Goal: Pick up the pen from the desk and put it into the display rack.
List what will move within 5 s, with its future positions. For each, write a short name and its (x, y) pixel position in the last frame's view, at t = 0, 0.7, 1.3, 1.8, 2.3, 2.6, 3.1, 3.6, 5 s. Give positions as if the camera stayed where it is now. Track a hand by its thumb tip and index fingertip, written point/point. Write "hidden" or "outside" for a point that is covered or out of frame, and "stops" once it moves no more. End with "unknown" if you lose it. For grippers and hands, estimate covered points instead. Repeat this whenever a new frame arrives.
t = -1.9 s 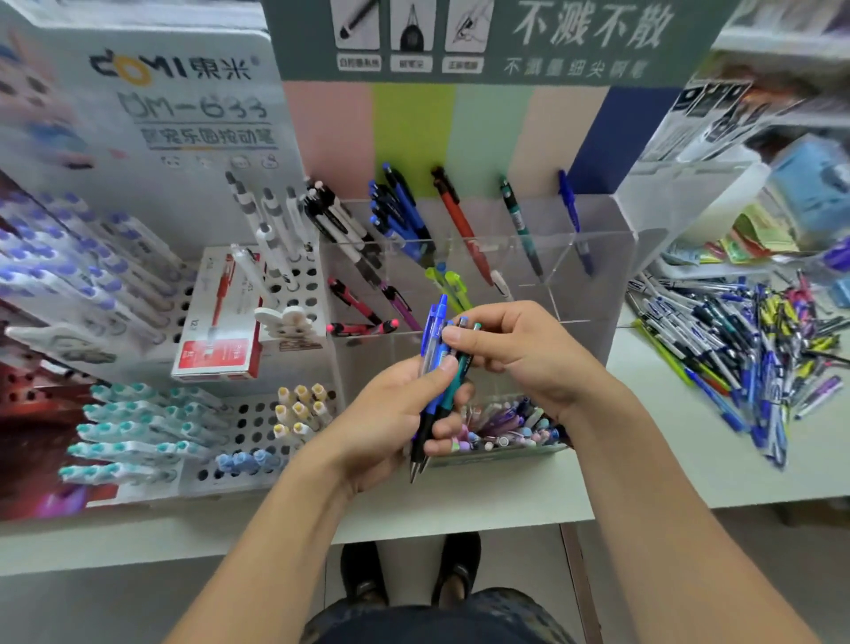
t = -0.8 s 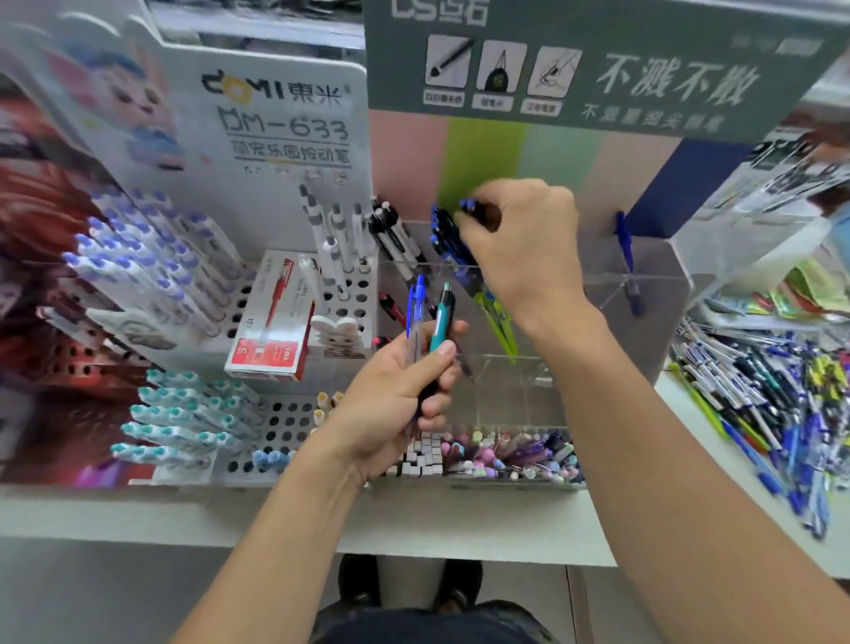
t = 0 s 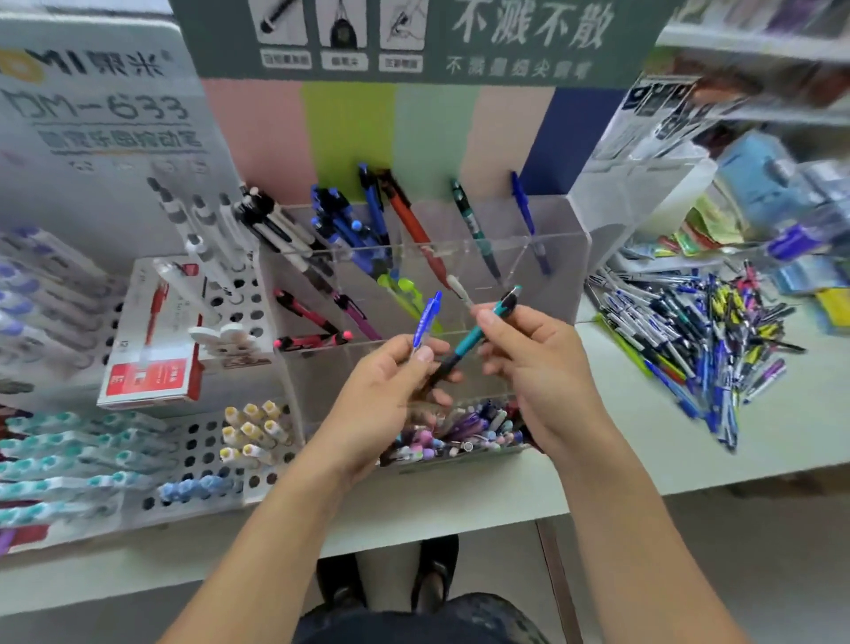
teal pen with black grip: (467, 343) (480, 222) stops
translucent blue pen: (424, 329) (443, 319) (592, 184) (533, 216) (528, 211) stops
left hand: (430, 350)/(450, 355) (451, 321)/(479, 308) (454, 306)/(461, 284) (462, 293)/(475, 280) (668, 374)/(678, 377) (754, 449)/(727, 445) (685, 355)/(653, 371) (654, 355)/(635, 361) (746, 355)/(734, 362)
right hand: (474, 319)/(465, 320) (486, 216)/(500, 205) (588, 176)/(581, 173) (543, 196)/(551, 229) (714, 317)/(705, 358) (812, 429)/(809, 462) (774, 384)/(779, 409) (749, 364)/(758, 383) (717, 301)/(709, 297)

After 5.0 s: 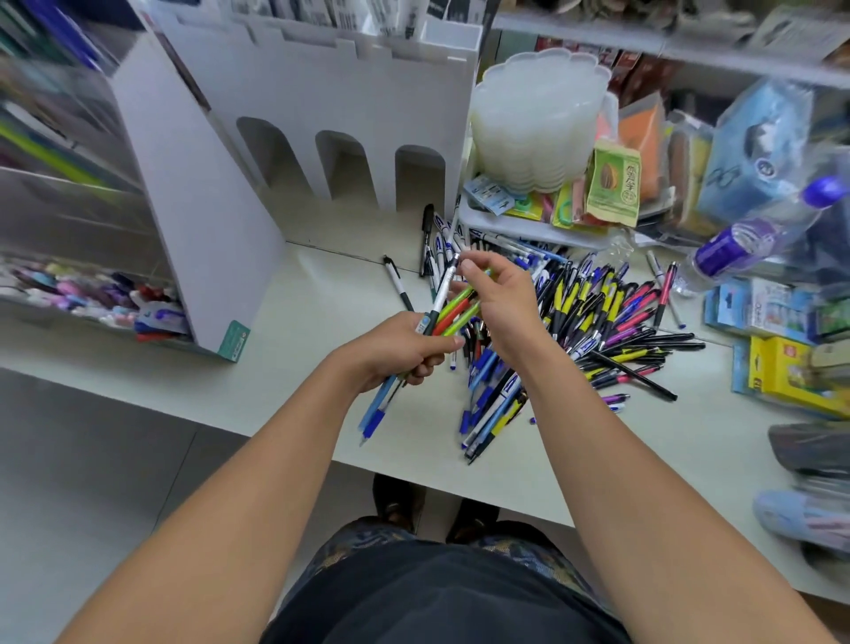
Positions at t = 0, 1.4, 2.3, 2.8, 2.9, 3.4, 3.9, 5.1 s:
red pen: (452, 316) (328, 343) outside outside outside outside outside outside
bunch of lime green and light blue pens: (454, 323) (335, 343) outside outside outside outside outside outside
translucent blue pen: (388, 401) hidden outside outside outside outside outside outside
white pen with black grip: (438, 299) (300, 339) outside outside outside outside outside outside
left hand: (462, 342)/(449, 346) (328, 302)/(341, 307) outside outside outside outside outside outside
right hand: (465, 266)/(458, 258) (441, 307)/(404, 300) outside outside outside outside outside outside

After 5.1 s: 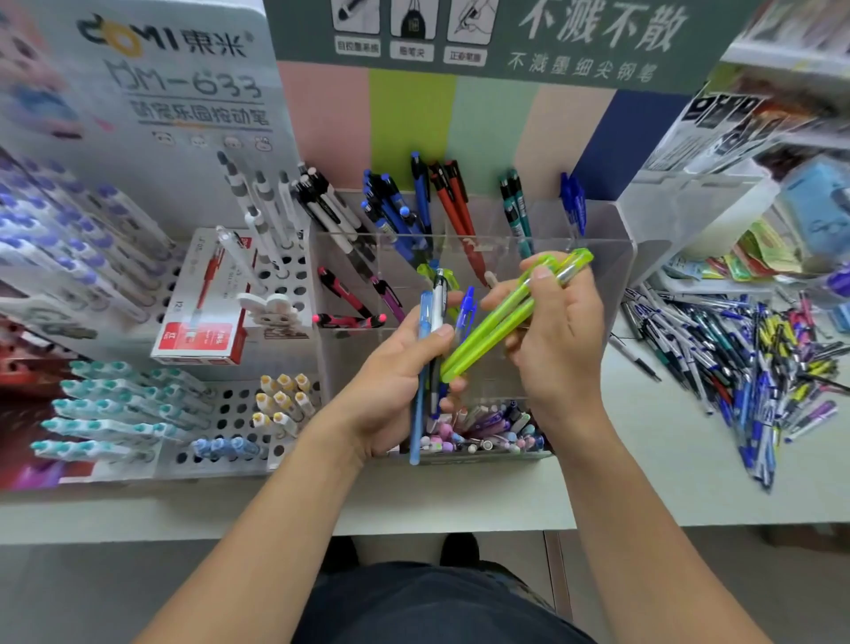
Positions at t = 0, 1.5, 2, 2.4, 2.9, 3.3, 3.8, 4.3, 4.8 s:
bunch of lime green and light blue pens: (511, 315) (467, 261) (447, 304) stops
translucent blue pen: (460, 329) (402, 352) (406, 341) (496, 337) (640, 196) (580, 208) stops
white pen with black grip: (437, 335) (409, 371) (413, 366) (478, 371) (501, 329) (491, 326) (531, 295) (545, 242) (329, 210)
left hand: (457, 328)/(474, 299) (417, 371)/(430, 335) (421, 364)/(438, 338) (492, 361)/(511, 345) (502, 322)/(525, 294) (494, 322)/(499, 304) (477, 305)/(474, 267) (440, 276)/(454, 281) (294, 260)/(289, 202)
right hand: (540, 266)/(521, 270) (448, 254)/(461, 262) (448, 310)/(460, 271) (494, 314)/(497, 309) (660, 161)/(658, 163) (512, 263)/(517, 274) (558, 278)/(553, 266) (581, 221)/(568, 203) (330, 196)/(333, 175)

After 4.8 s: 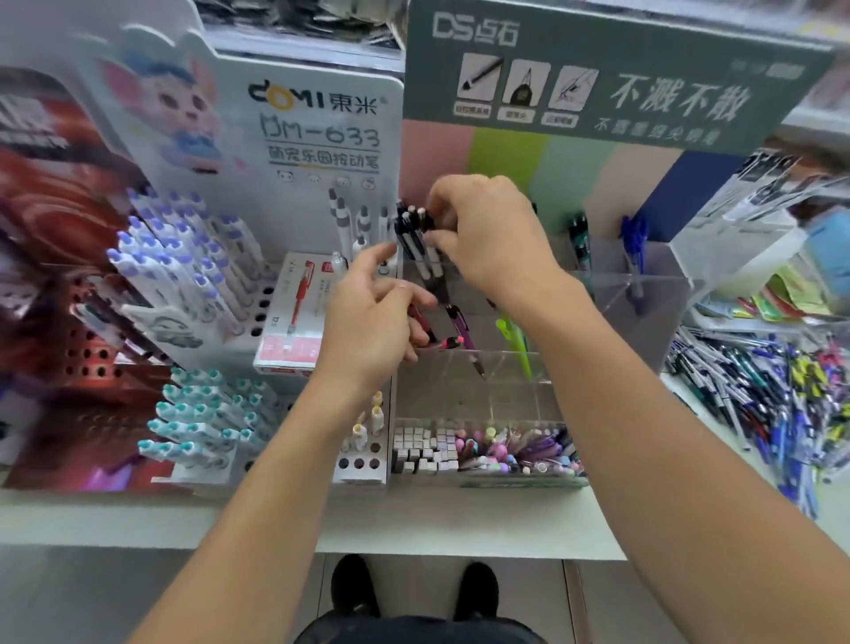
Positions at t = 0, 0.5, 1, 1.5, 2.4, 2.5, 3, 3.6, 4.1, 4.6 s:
white pen with black grip: (428, 242) (456, 252) hidden hidden hidden hidden hidden hidden hidden hidden
white pen with blue markings: hidden hidden hidden hidden (717, 399) (721, 410) (711, 438) (728, 428) (773, 419) (810, 443)
bunch of white and black pens: hidden hidden hidden hidden (700, 390) (704, 399) (702, 427) (716, 423) (772, 421) (810, 451)
teal pen with black grip: hidden hidden hidden hidden hidden hidden hidden (725, 423) (774, 417) (810, 445)
left hand: (397, 284)/(393, 234) (598, 364)/(605, 367) (811, 485)/(753, 465) (747, 400)/(669, 393) (714, 414)/(708, 420) (723, 427)/(714, 432) (726, 445)/(719, 453) (751, 453)/(737, 447) (804, 456)/(794, 450) (840, 459)/(842, 460)
right hand: (426, 229)/(429, 212) (654, 320)/(641, 339) outside (835, 475)/(849, 483) (797, 433)/(810, 448) (786, 432)/(800, 446) (740, 433)/(756, 445) (737, 404)/(729, 382) (785, 376)/(756, 371) (849, 385)/(785, 376)

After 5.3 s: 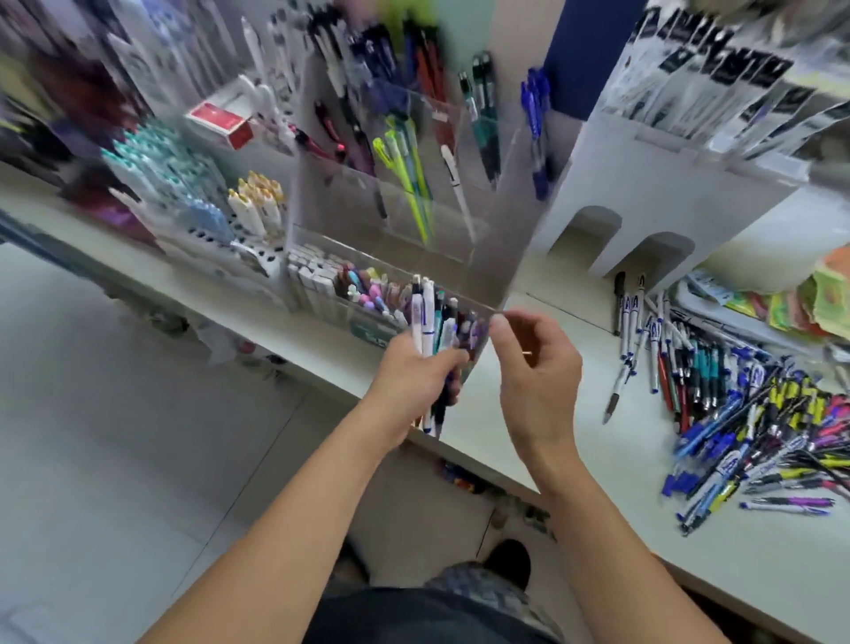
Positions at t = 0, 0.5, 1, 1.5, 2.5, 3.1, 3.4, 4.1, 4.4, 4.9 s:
white pen with blue markings: (428, 325) (335, 244) (342, 163) (428, 62) (347, 29) stops
bunch of white and black pens: (430, 339) (376, 269) (370, 218) (361, 161) (350, 143) (374, 140) (382, 145) (453, 152) (469, 172) (472, 160)
pair of white and black pens: hidden hidden hidden (392, 191) (376, 183) (378, 185) (384, 202) (388, 222) (375, 176) (387, 201)
blue pen with black grip: hidden hidden hidden (400, 198) (371, 194) (373, 200) (377, 216) (378, 193) (378, 184) (390, 208)
teal pen with black grip: (440, 332) (420, 283) (400, 235) (381, 188) (363, 178) (361, 185) (371, 198) (378, 216) (358, 182) (372, 203)
left hand: (457, 357)/(454, 353) (410, 305)/(413, 289) (398, 259)/(396, 239) (408, 215)/(394, 211) (374, 204)/(377, 211) (381, 213)/(383, 216) (381, 234)/(379, 234) (392, 243)/(395, 230) (399, 178)/(392, 204) (404, 204)/(407, 218)
right hand: (487, 318)/(489, 310) (406, 252)/(408, 235) (369, 213)/(398, 194) (523, 113)/(539, 92) (399, 148)/(386, 156) (436, 129)/(423, 137) (405, 143)/(398, 156) (475, 155)/(460, 146) (501, 163)/(490, 161) (480, 163)/(465, 169)

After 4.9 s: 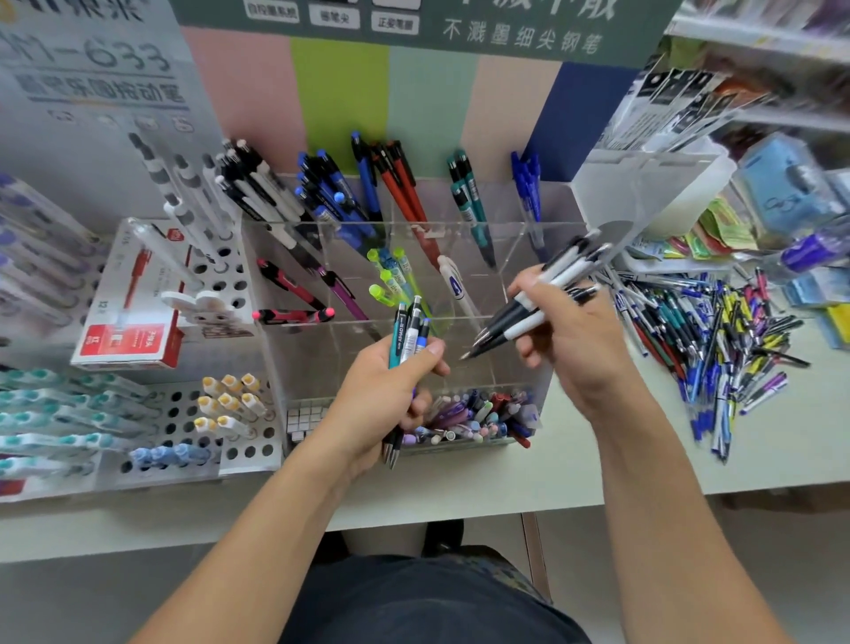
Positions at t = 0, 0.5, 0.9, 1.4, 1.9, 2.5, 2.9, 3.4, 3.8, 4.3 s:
bunch of white and black pens: (538, 297) (517, 275) (514, 282) (507, 295) (507, 295) (507, 295) (507, 295) hidden hidden hidden
pair of white and black pens: (412, 345) (424, 372) (409, 362) (425, 357) (457, 311) (534, 277) (513, 281) hidden hidden hidden
blue pen with black grip: (420, 352) (433, 388) (419, 392) (430, 374) (409, 385) (427, 354) (420, 352) (400, 314) (426, 161) (352, 165)
teal pen with black grip: (396, 356) (408, 370) (391, 363) (407, 362) (405, 351) (408, 357) (404, 359) (381, 307) (339, 304) (319, 291)
left hand: (439, 345)/(442, 353) (449, 344)/(471, 343) (443, 352)/(458, 339) (459, 368)/(443, 374) (436, 329)/(453, 359) (443, 336)/(470, 316) (411, 331)/(454, 338) (386, 302)/(418, 320) (338, 285)/(379, 280) (317, 281)/(330, 262)
right hand: (520, 280)/(513, 296) (508, 278)/(523, 297) (496, 275)/(505, 270) (435, 317)/(424, 326) (458, 301)/(455, 297) (527, 286)/(532, 278) (516, 277)/(525, 304) (419, 280)/(410, 290) (466, 119)/(481, 80) (353, 143)/(348, 129)

